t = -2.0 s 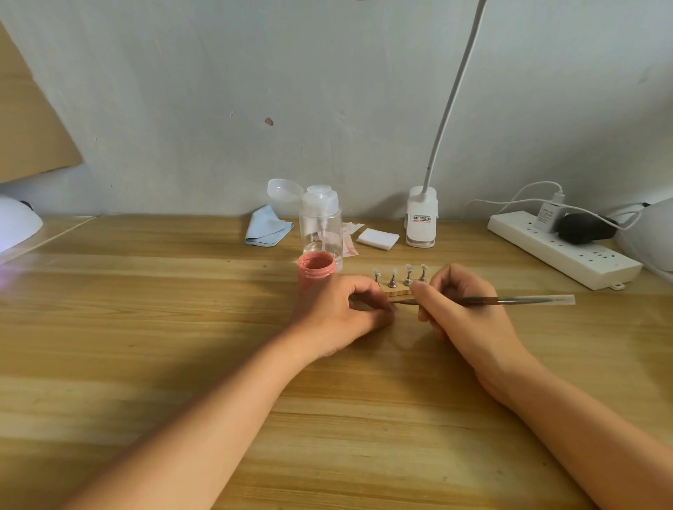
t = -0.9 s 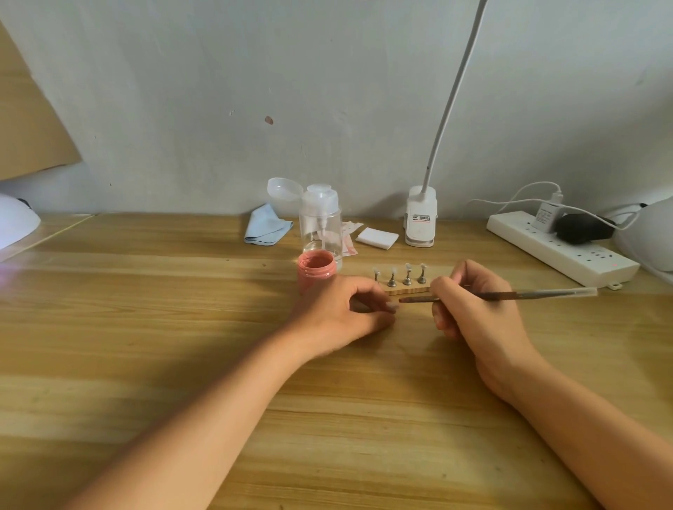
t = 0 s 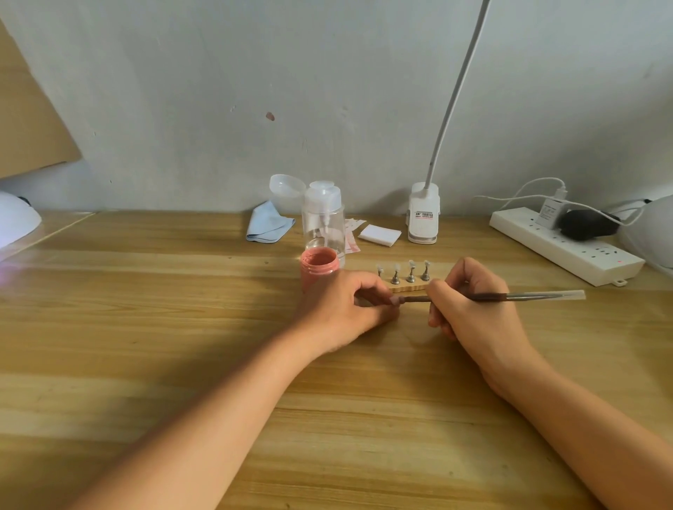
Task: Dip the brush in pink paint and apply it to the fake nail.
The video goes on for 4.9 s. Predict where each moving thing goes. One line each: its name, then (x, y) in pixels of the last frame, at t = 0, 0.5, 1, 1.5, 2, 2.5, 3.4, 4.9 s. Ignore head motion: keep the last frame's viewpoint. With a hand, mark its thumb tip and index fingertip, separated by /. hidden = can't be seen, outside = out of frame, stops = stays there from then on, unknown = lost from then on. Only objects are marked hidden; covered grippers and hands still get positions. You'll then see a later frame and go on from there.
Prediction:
nail brush with brown handle: (492, 298) (490, 296) (499, 294) (491, 299) (486, 297) (486, 298) (468, 250) (486, 291)
right hand: (427, 284)/(439, 294) (424, 279)/(437, 294) (436, 279)/(446, 288) (428, 276)/(441, 295) (424, 276)/(436, 294) (421, 274)/(436, 291) (424, 228)/(429, 240) (422, 270)/(439, 286)

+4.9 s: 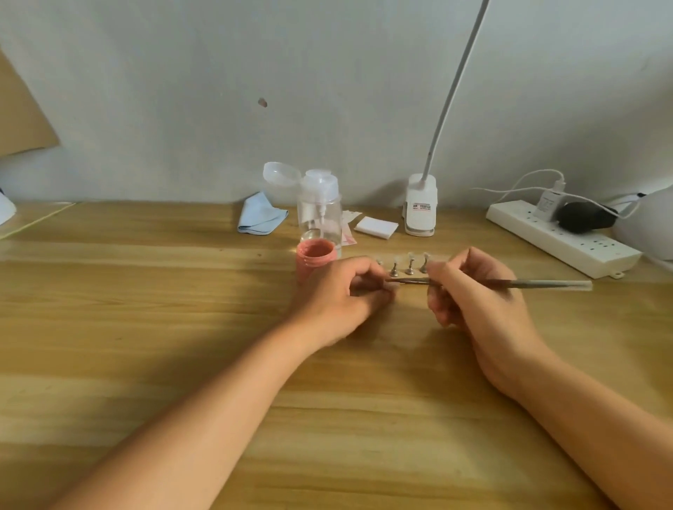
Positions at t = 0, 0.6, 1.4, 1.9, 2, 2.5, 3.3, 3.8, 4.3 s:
nail brush with brown handle: (491, 283) (488, 285) (503, 284) (492, 288) (497, 286) (500, 284) (499, 287) (492, 285) (434, 228)
left hand: (392, 295)/(395, 288) (396, 297)/(398, 287) (395, 293)/(401, 285) (393, 287)/(401, 281) (394, 287)/(402, 283) (390, 280)/(400, 279) (389, 271)/(399, 274) (389, 288)/(397, 284) (393, 292)/(404, 293)
right hand: (425, 262)/(443, 278) (431, 269)/(445, 282) (430, 266)/(443, 274) (427, 263)/(442, 279) (431, 257)/(448, 278) (439, 254)/(459, 273) (434, 250)/(444, 264) (433, 249)/(431, 263) (407, 216)/(397, 230)

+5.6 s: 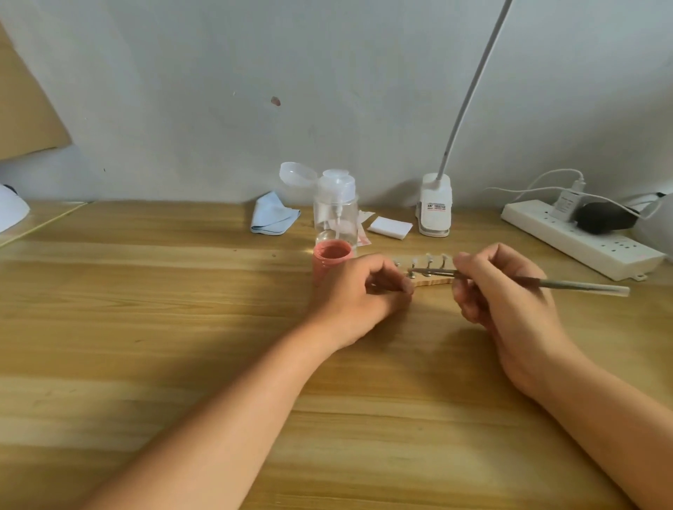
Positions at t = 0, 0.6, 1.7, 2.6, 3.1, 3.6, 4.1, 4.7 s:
right hand: (457, 257)/(469, 272) (453, 262)/(467, 277) (450, 263)/(464, 278) (451, 266)/(462, 273) (454, 270)/(463, 274) (457, 271)/(463, 274) (450, 250)/(460, 265) (445, 267)/(460, 280)

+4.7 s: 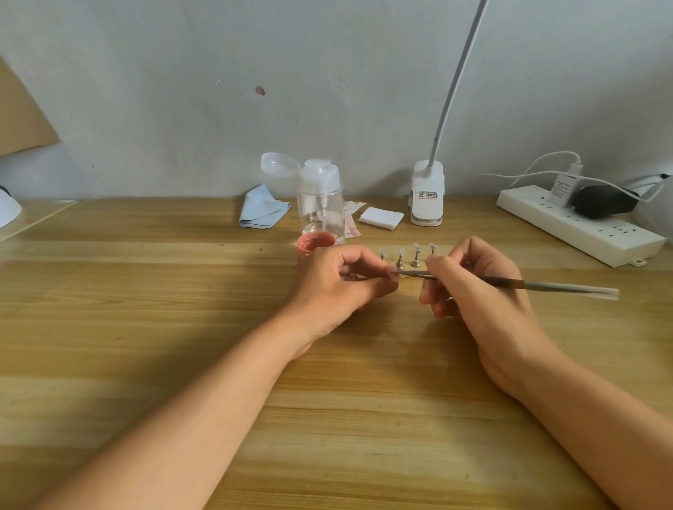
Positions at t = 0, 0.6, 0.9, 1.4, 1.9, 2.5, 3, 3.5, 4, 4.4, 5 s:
nail brush with brown handle: (505, 282) (504, 283) (506, 284) (509, 283) (513, 282) (512, 282) (516, 279) (514, 280) (510, 281) (520, 279) (510, 281)
left hand: (402, 283)/(399, 274) (401, 286)/(403, 274) (400, 286)/(402, 273) (399, 285)/(400, 272) (395, 281)/(394, 272) (397, 282)/(391, 276) (398, 284)/(388, 278) (400, 285)/(389, 279) (401, 283)/(387, 280) (403, 283)/(387, 285) (403, 285)/(387, 287)
right hand: (429, 257)/(444, 269) (427, 254)/(437, 263) (427, 254)/(438, 268) (430, 259)/(438, 267) (435, 262)/(445, 269) (437, 264)/(445, 269) (442, 265)/(447, 269) (438, 261)/(453, 272) (438, 259)/(445, 268) (444, 258)/(458, 268) (434, 262)/(451, 271)

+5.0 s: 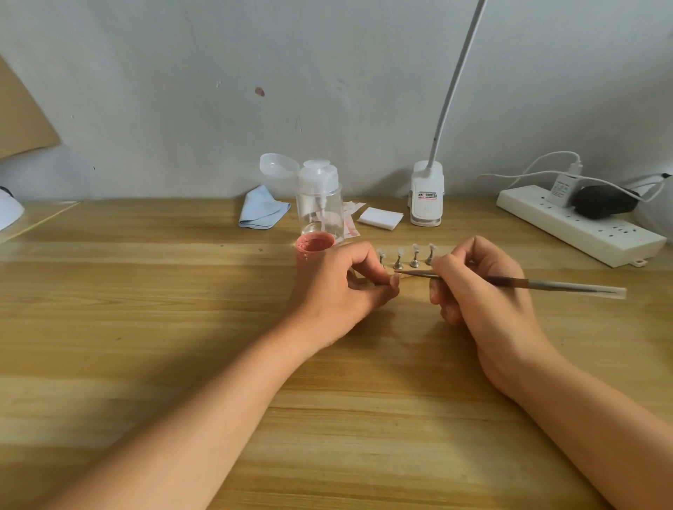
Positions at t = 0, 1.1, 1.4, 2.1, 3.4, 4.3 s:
fake nail on small metal stand: (394, 280) (395, 282) (395, 283) (395, 285) (395, 275) (390, 261)
left hand: (401, 286)/(386, 288) (401, 286)/(388, 288) (402, 288)/(391, 287) (403, 290)/(394, 286) (401, 288)/(403, 277) (397, 265)/(399, 259)
right hand: (433, 263)/(449, 272) (435, 262)/(452, 271) (432, 265)/(449, 274) (433, 269)/(448, 277) (439, 237)/(455, 261) (439, 244)/(457, 261)

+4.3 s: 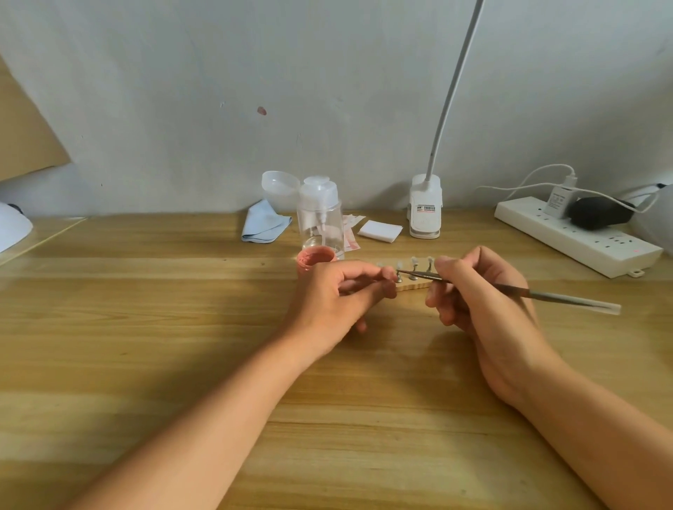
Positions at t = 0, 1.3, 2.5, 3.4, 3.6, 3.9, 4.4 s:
nail brush with brown handle: (507, 289) (498, 294) (500, 295) (511, 292) (522, 291) (527, 278) (486, 276)
left hand: (396, 278)/(398, 272) (396, 285)/(396, 280) (397, 287)/(394, 285) (397, 285)/(395, 284) (398, 283)/(396, 279) (383, 281)/(393, 277) (385, 283)/(388, 277)
right hand: (436, 258)/(453, 274) (429, 261)/(438, 273) (430, 262)/(439, 274) (437, 272)/(441, 283) (453, 256)/(454, 269) (490, 241)/(493, 234) (455, 274)/(472, 247)

